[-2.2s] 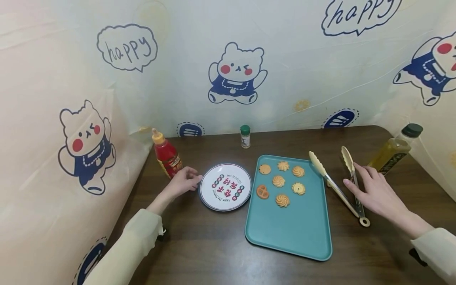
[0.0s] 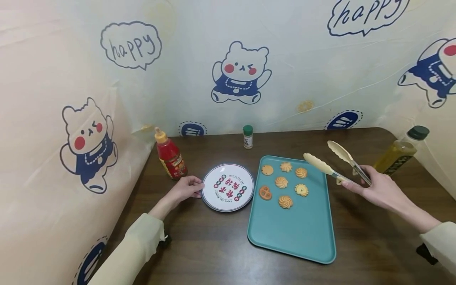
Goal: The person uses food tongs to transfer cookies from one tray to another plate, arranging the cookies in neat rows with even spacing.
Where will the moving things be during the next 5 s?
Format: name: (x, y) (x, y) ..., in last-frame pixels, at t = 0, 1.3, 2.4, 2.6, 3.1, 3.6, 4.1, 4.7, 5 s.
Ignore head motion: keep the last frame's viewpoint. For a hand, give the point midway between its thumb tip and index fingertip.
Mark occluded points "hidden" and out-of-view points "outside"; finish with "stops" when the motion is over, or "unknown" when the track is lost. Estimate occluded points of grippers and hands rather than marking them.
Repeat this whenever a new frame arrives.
metal tongs with cream tips: (347, 175) (336, 180) (335, 179) (333, 177) (324, 170) (307, 167) (286, 167) (263, 170) (255, 171)
golden swirl cookie: (301, 173) (301, 173) (301, 169) (299, 167) (288, 162) (273, 161) (254, 163) (234, 168) (226, 170)
right hand: (346, 176) (332, 181) (332, 178) (331, 177) (318, 170) (301, 168) (281, 168) (259, 171) (250, 173)

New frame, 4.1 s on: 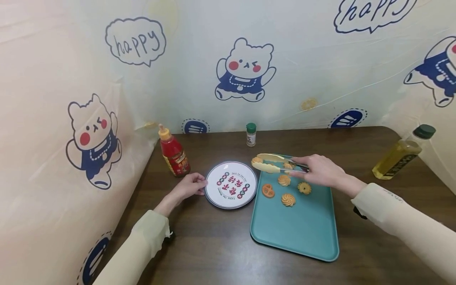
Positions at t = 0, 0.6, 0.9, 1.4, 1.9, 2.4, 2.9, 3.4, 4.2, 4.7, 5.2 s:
metal tongs with cream tips: (289, 165) (267, 168) (259, 170) (256, 170) (254, 171) (253, 173) (266, 162) (295, 154) (322, 170) stops
golden swirl cookie: (257, 162) (237, 166) (229, 168) (227, 168) stops
right hand: (285, 166) (262, 169) (253, 171) (249, 171) (247, 172) (248, 173) (261, 163) (293, 156) (320, 171) (319, 174) (319, 175)

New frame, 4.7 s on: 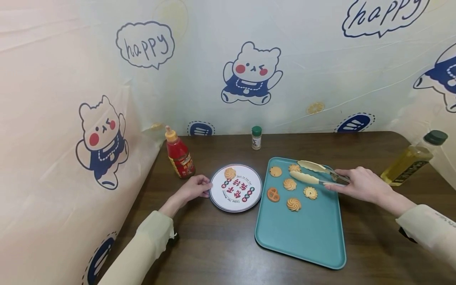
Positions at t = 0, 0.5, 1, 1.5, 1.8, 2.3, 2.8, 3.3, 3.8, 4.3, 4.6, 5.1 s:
metal tongs with cream tips: (328, 177) (329, 177) (329, 177) (327, 176) (324, 172) (311, 167) (288, 168) (279, 173) (276, 174) stops
golden flower-shaped cookie: (294, 169) (295, 168) (295, 168) (292, 167) (288, 163) (276, 159) (255, 163) (247, 170) (245, 172) stops
right hand: (326, 179) (326, 179) (325, 179) (324, 178) (320, 173) (307, 168) (285, 170) (275, 176) (271, 177) stops

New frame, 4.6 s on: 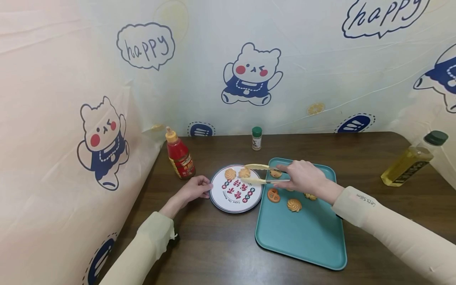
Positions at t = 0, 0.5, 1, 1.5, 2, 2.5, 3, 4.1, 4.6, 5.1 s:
metal tongs with cream tips: (274, 175) (274, 176) (282, 173) (305, 167) (334, 182) (348, 199) (349, 203) (350, 203) (345, 192) (325, 181)
pale yellow ring cookie: (311, 196) (311, 196) (311, 196) (311, 196) (311, 196) (311, 196) (311, 196) (311, 192) (306, 182) (287, 175)
right hand: (269, 178) (270, 179) (278, 176) (301, 170) (329, 185) (344, 201) (345, 205) (346, 205) (341, 193) (320, 184)

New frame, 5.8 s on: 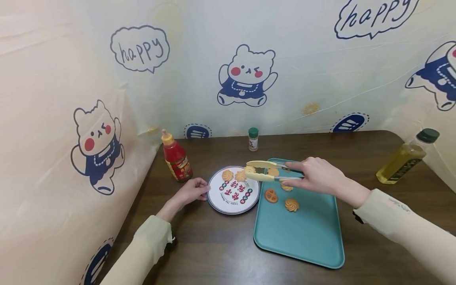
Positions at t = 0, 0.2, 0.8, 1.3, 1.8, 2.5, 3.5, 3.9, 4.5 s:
metal tongs with cream tips: (284, 173) (275, 173) (256, 180) (249, 184) (247, 185) (247, 185) (288, 162) (301, 168) (303, 173)
pale yellow ring cookie: (250, 170) (242, 172) (226, 180) (220, 185) stops
right hand: (278, 176) (270, 177) (250, 182) (242, 186) (240, 187) (240, 185) (282, 165) (297, 170) (299, 175)

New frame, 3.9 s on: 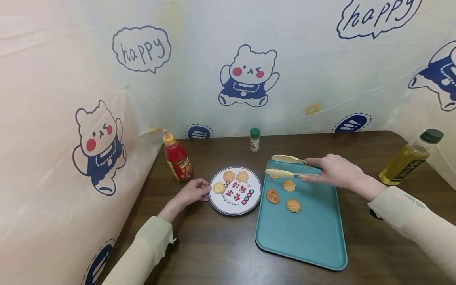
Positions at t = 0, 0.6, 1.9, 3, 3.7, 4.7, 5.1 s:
metal tongs with cream tips: (303, 169) (305, 173) (304, 173) (278, 174) (266, 184) (264, 186) (266, 181)
golden scalloped cookie: (274, 175) (274, 175) (274, 169) (247, 174) (235, 185) (235, 189) (235, 189)
right hand: (299, 171) (301, 176) (300, 174) (273, 177) (260, 187) (259, 189) (261, 185)

